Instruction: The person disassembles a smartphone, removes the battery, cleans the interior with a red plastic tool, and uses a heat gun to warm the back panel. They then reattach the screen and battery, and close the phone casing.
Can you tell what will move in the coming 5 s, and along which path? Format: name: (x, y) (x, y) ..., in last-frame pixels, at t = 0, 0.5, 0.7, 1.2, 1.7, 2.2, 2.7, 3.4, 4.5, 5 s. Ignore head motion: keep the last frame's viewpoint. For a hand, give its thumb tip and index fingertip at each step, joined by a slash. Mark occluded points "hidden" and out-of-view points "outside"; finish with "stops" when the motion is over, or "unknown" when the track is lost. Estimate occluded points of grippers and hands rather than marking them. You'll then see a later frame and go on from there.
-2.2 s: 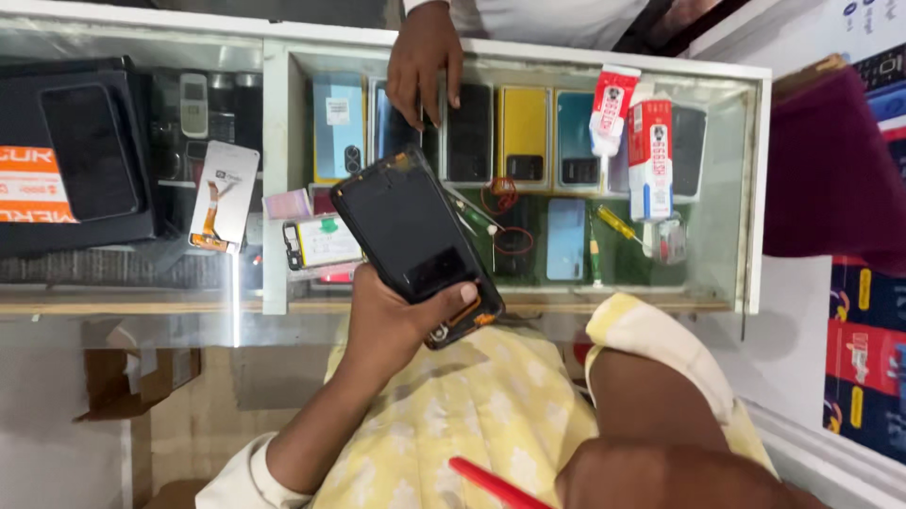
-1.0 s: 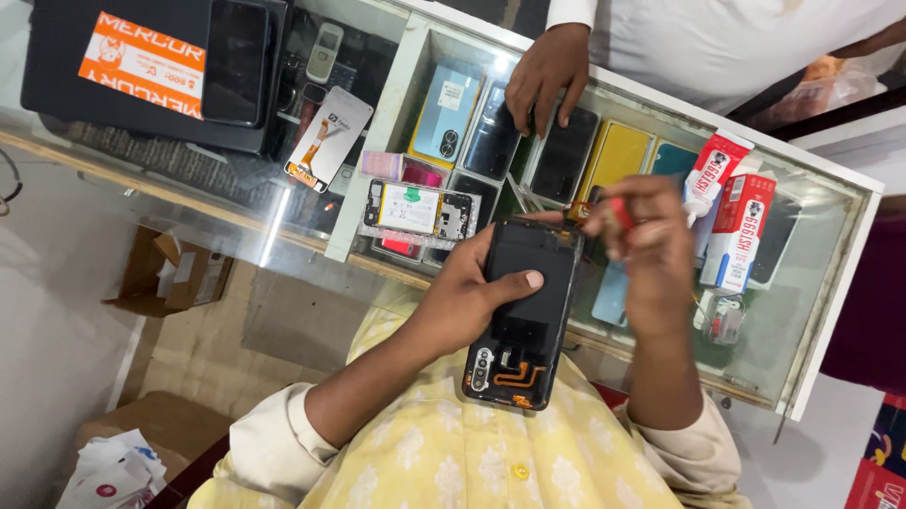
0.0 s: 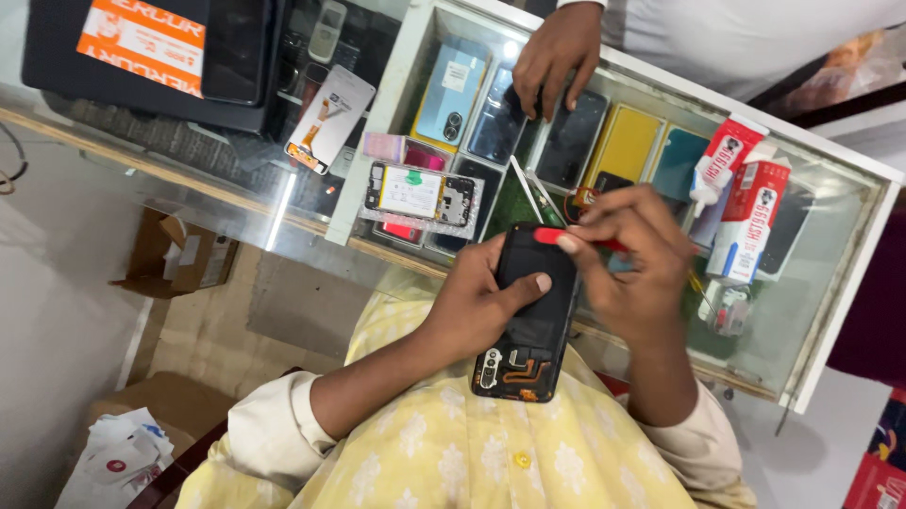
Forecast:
opened black smartphone: (527, 312) (525, 314) (529, 315) (528, 335) (536, 342) (544, 328) (518, 303) (533, 295) (538, 326) (614, 432)
red plastic pry tool: (614, 243) (629, 251) (625, 249) (622, 252) (602, 279) (591, 288) stops
left hand: (548, 279)/(553, 253) (545, 281)/(554, 259) (547, 283)/(553, 260) (542, 303)/(553, 269) (553, 306)/(560, 274) (561, 299)/(564, 264) (478, 233)/(549, 224) (497, 218)/(555, 197) (543, 302)/(586, 223) (628, 428)/(686, 332)
right hand: (569, 230)/(592, 232) (569, 245)/(589, 239) (577, 239)/(598, 238) (618, 258)/(629, 236) (614, 267)/(628, 254) (584, 325)/(608, 285) (550, 295)/(567, 265) (539, 358)/(581, 334) (536, 356)/(547, 360) (611, 456)/(616, 451)

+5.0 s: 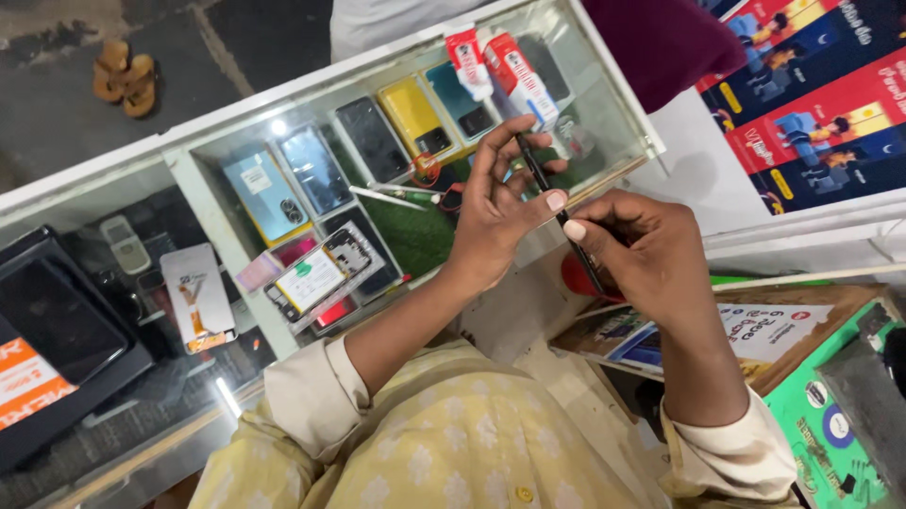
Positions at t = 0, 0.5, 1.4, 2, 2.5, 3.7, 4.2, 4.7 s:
opened black smartphone: (561, 215) (659, 206) (648, 220) (629, 315) (697, 338) (838, 387) (840, 387) (770, 357)
left hand: (561, 200)/(530, 122) (669, 207)/(635, 121) (643, 206)/(627, 128) (634, 250)/(674, 247) (699, 278)/(738, 275) (834, 339)/(846, 311) (837, 340)/(849, 311) (750, 324)/(766, 272)
right hand: (575, 230)/(575, 225) (673, 233)/(680, 228) (712, 269)/(735, 252) (701, 401)/(707, 405) outside outside unknown

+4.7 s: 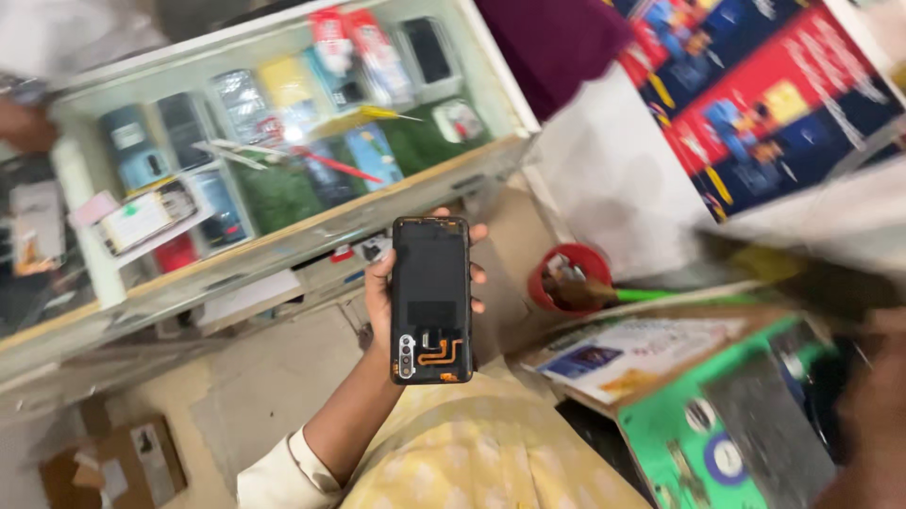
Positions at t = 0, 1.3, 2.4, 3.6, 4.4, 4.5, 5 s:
opened black smartphone: (432, 300) (85, 281) (37, 164) (36, 178) outside outside outside
black and yellow screen protector card: (800, 276) (336, 252) (452, 94) (470, 66) hidden hidden hidden
left hand: (387, 253)/(444, 209) (3, 271)/(44, 207) outside/(20, 92) outside/(23, 98) outside outside outside
right hand: (790, 321)/(790, 317) (335, 272)/(329, 272) (446, 126)/(456, 118) (471, 94)/(474, 93) outside outside (41, 185)/(90, 202)

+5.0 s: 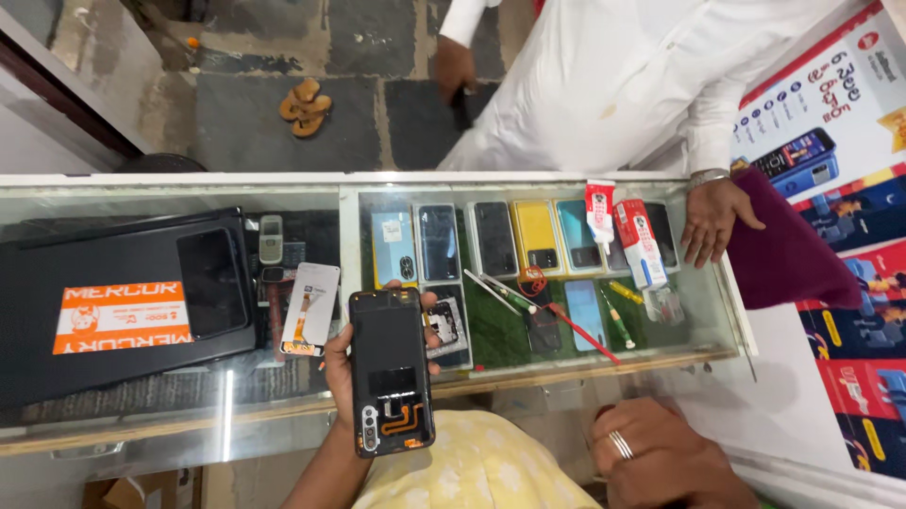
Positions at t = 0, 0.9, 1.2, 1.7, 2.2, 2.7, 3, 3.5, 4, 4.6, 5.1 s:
opened black smartphone: (391, 372) (446, 372) (463, 369) (441, 350) (440, 321) (473, 341) (523, 363) (487, 362) (498, 340) (510, 354) (485, 371)
black and yellow screen protector card: hidden hidden hidden hidden (370, 328) (386, 334) (383, 365) (640, 250) (554, 329) (646, 296) (546, 318)
left hand: (345, 324)/(398, 282) (407, 324)/(453, 285) (422, 322)/(467, 284) (401, 292)/(461, 253) (414, 249)/(493, 220) (453, 264)/(535, 247) (502, 284)/(583, 267) (454, 300)/(517, 266) (458, 294)/(502, 253) (491, 317)/(504, 267) (474, 337)/(472, 298)
right hand: (658, 499)/(627, 482) (720, 492)/(709, 492) outside/(646, 500) (482, 350)/(481, 350) (428, 358)/(423, 357) (454, 353)/(448, 351) (475, 360)/(468, 357) (619, 276)/(609, 267) (574, 366)/(566, 355) (628, 335)/(615, 321) (536, 361)/(542, 340)

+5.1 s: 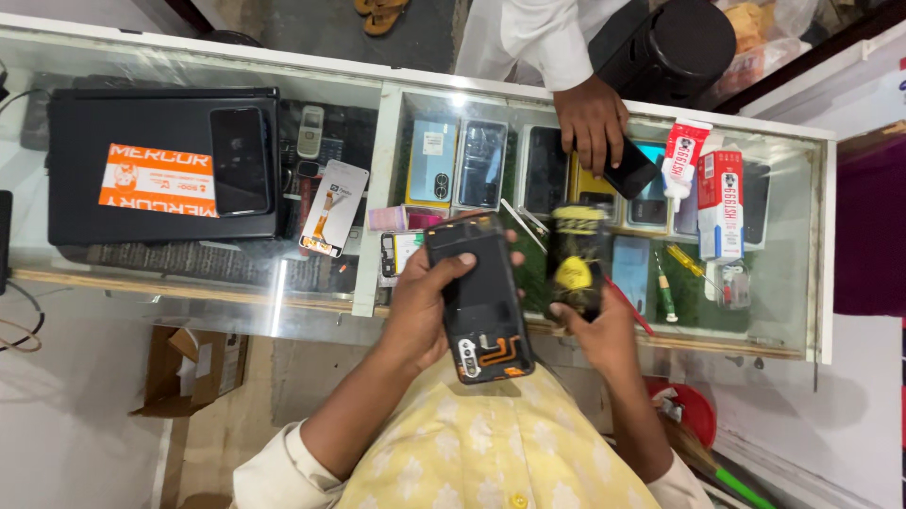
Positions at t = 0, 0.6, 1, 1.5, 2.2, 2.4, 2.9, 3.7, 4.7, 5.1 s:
opened black smartphone: (478, 298) (477, 281) (485, 272) (520, 286) (525, 301) (520, 299) (522, 295) (539, 284) (504, 317) (499, 304)
black and yellow screen protector card: (578, 263) (526, 290) stops
small clear plastic box: (732, 286) (732, 286) (732, 286) (732, 286) (732, 286) (732, 286) (743, 287) (733, 372) (826, 213) (790, 143)
wooden display case flap: (566, 331) (566, 331) (587, 332) (591, 362) (606, 359) stops
left hand: (473, 258)/(484, 216) (471, 243)/(490, 225) (487, 235)/(500, 213) (520, 246)/(534, 226) (522, 261)/(530, 241) (517, 257)/(524, 240) (518, 252)/(528, 238) (535, 241)/(548, 229) (495, 273)/(510, 259) (487, 260)/(502, 247)
right hand: (555, 307)/(568, 286) (561, 376)/(554, 376) (639, 355)/(584, 317) (607, 359)/(588, 348) (768, 302)/(801, 298) (763, 291)/(776, 282) (762, 292)/(763, 290) (720, 373)/(732, 371) (719, 222)/(733, 189) (707, 153)/(715, 151)

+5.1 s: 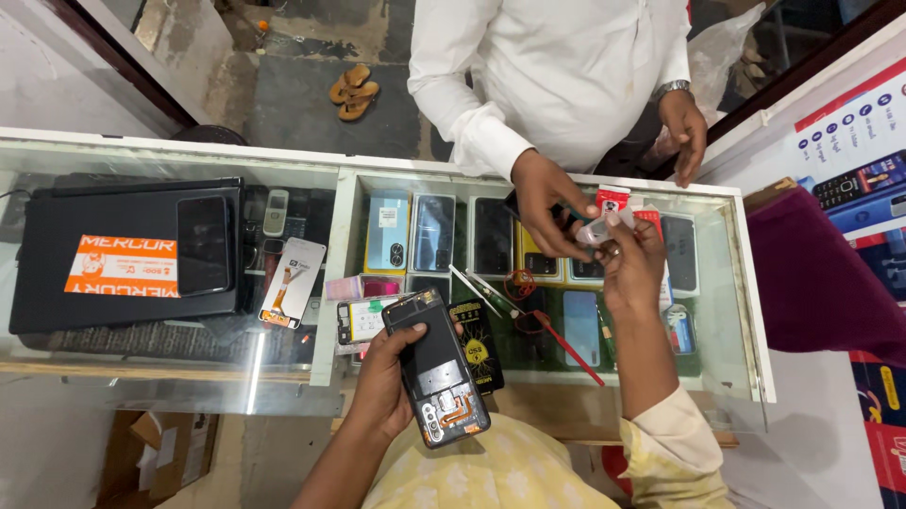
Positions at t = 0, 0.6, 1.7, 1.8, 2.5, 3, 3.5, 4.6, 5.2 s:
opened black smartphone: (436, 368) (435, 378) (390, 371) (391, 366) (399, 357) (382, 354) (378, 368) (450, 361) (434, 364)
black and yellow screen protector card: (476, 348) (476, 348) (476, 365) (479, 370) (549, 324) (553, 348) (556, 259) (638, 320) (577, 309)
small clear plastic box: (600, 229) (592, 187) (592, 187) (592, 187) hidden hidden hidden hidden hidden
left hand: (423, 327)/(438, 314) (421, 338)/(438, 322) (365, 328)/(407, 314) (368, 325)/(409, 311) (377, 311)/(418, 299) (355, 310)/(399, 296) (343, 329)/(384, 305) (445, 315)/(458, 304) (428, 317)/(437, 309)
right hand: (615, 220)/(623, 218) (574, 278)/(578, 275) (491, 422)/(487, 390) (495, 423)/(488, 397) (574, 373)/(590, 345) (535, 394)/(517, 373) (507, 300)/(503, 280) (539, 333)/(549, 317) (501, 338)/(503, 319)

